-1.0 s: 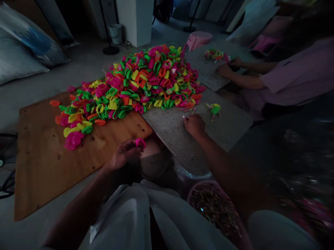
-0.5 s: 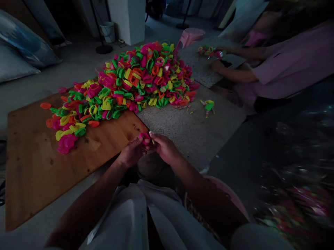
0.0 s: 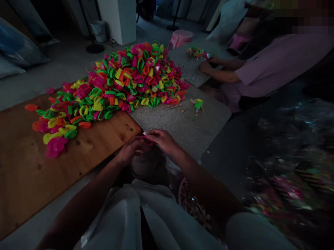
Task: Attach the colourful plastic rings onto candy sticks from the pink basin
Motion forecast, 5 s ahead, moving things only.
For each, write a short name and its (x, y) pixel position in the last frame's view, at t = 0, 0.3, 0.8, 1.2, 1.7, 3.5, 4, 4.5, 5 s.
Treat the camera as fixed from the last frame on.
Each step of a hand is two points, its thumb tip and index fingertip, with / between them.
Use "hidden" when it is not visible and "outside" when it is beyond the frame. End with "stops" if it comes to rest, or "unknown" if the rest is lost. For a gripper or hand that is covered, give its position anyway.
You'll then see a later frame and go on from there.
pink plastic ring: (146, 139) (147, 140) (149, 141) (149, 138) (149, 139) hidden (188, 106) stops
green plastic ring: (70, 134) (70, 134) (70, 134) (70, 134) (70, 134) (70, 134) (71, 134) (92, 136) (116, 138)
striped candy stick: (146, 133) (147, 137) (163, 131) (157, 136) (156, 137) hidden hidden (181, 109) (181, 109)
striped candy stick: hidden hidden hidden hidden hidden hidden hidden (174, 122) (164, 121)
left hand: (145, 141)/(145, 140) (151, 145)/(149, 144) (152, 140)/(151, 140) (150, 137)/(147, 139) (151, 140)/(148, 144) (84, 142)/(83, 139) (76, 141)/(69, 136) unknown
right hand: (146, 137)/(147, 137) (147, 140)/(148, 140) (164, 133)/(163, 133) (158, 136)/(157, 136) (156, 138)/(155, 137) unknown

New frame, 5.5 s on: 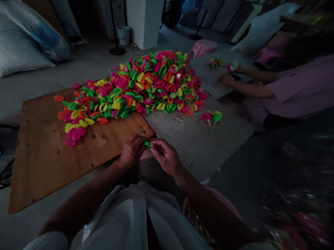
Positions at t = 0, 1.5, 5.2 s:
green plastic ring: (147, 144) (155, 152) (204, 119)
orange plastic ring: (102, 120) (102, 120) (107, 130)
striped candy stick: (152, 146) (165, 150) (210, 126)
left hand: (145, 144)/(149, 141) (159, 144)/(161, 153) (112, 132)/(110, 127)
right hand: (151, 148)/(150, 145) (164, 151)/(160, 148) (175, 120)/(174, 121)

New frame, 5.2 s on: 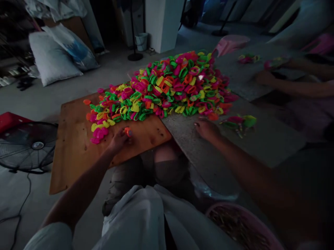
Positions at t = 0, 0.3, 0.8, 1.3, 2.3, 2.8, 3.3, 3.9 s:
orange plastic ring: (127, 131) (143, 139) (165, 146) (178, 149) (179, 152) (189, 158) (187, 156) (186, 155)
striped candy stick: (197, 124) (183, 136) (169, 149) (179, 152) (190, 148) (189, 148) hidden hidden
left hand: (132, 133)/(130, 128) (147, 140)/(147, 131) (163, 147)/(163, 143) (174, 150)/(176, 148) (172, 152)/(176, 154) (183, 154)/(181, 159) (184, 154)/(182, 155) (182, 154)/(181, 156)
right hand: (196, 124)/(195, 125) (178, 136)/(177, 135) (166, 152)/(166, 149) (178, 154)/(178, 151) (188, 151)/(185, 147) (191, 150)/(184, 147) (189, 152)/(184, 149) (190, 151)/(186, 151)

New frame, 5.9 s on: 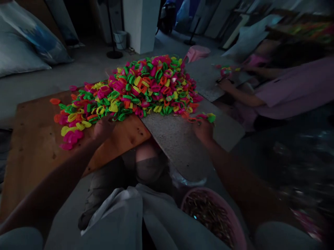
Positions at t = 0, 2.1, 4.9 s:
left hand: (115, 122)/(115, 118) (137, 144)/(140, 136) unknown

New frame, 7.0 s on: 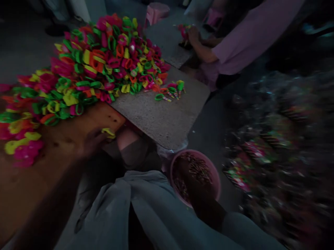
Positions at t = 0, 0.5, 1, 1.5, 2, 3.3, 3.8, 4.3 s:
yellow plastic ring: (108, 133) (125, 132) (133, 130) (137, 132) (136, 129) stops
striped candy stick: hidden hidden (190, 133) (145, 130) (144, 128) (143, 123) stops
left hand: (111, 133)/(110, 132) (125, 134)/(125, 131) (134, 130)/(134, 129) (139, 133)/(137, 132) (137, 135)/(135, 139) (140, 132)/(139, 132) stops

